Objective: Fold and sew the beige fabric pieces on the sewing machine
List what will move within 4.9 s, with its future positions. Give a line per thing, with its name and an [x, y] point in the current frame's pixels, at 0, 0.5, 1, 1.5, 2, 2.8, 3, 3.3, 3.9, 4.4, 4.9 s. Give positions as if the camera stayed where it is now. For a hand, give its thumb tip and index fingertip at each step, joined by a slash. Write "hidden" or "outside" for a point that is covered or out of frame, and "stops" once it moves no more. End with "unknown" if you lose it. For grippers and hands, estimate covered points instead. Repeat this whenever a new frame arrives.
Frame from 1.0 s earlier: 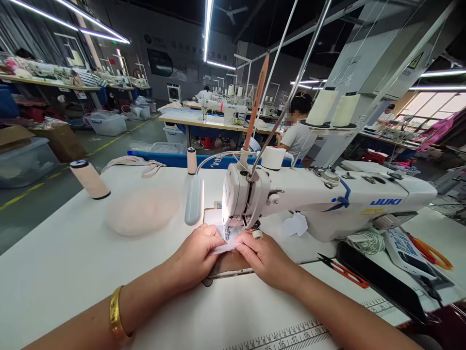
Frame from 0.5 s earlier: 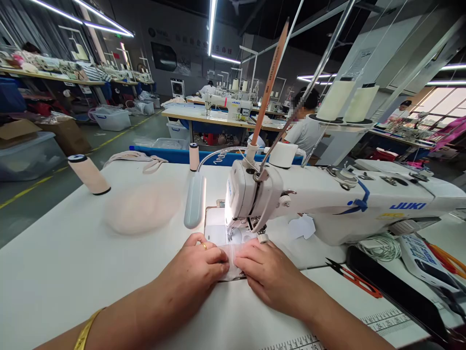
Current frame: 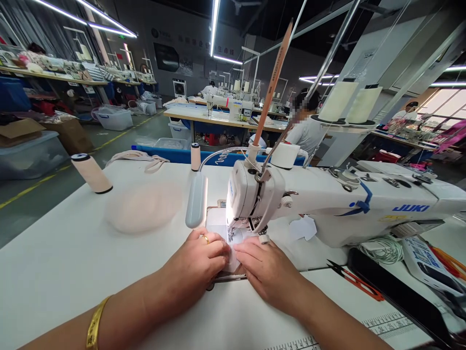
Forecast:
sheer beige fabric piece: [233, 255] [232, 251] [230, 245] [228, 239] [231, 259] [233, 258] [233, 260] [232, 256] [231, 246] [231, 239] [225, 241]
left hand: [216, 259]/[227, 270] [212, 257]/[224, 268] [216, 242]/[224, 253] [220, 247]/[217, 251] [217, 257]/[213, 271] [222, 256]/[226, 264] [224, 268]/[229, 282] [220, 263]/[226, 277] [216, 254]/[229, 262] [222, 246]/[230, 247] [215, 246]/[208, 256]
right hand: [250, 263]/[234, 261] [252, 260]/[234, 260] [250, 253]/[233, 248] [245, 254]/[229, 247] [245, 261]/[243, 268] [246, 255]/[235, 251] [249, 269]/[232, 266] [248, 267]/[232, 264] [248, 257]/[232, 256] [246, 248]/[234, 240] [243, 256]/[227, 252]

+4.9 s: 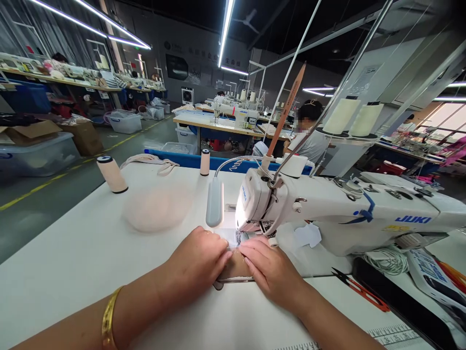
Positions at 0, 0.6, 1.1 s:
sheer beige fabric piece: [234, 242] [208, 270] [225, 265]
left hand: [225, 246]/[218, 256] [204, 259]/[193, 260] [208, 257]/[215, 247]
right hand: [252, 257]/[237, 252] [225, 289]/[214, 289] [247, 274]/[242, 283]

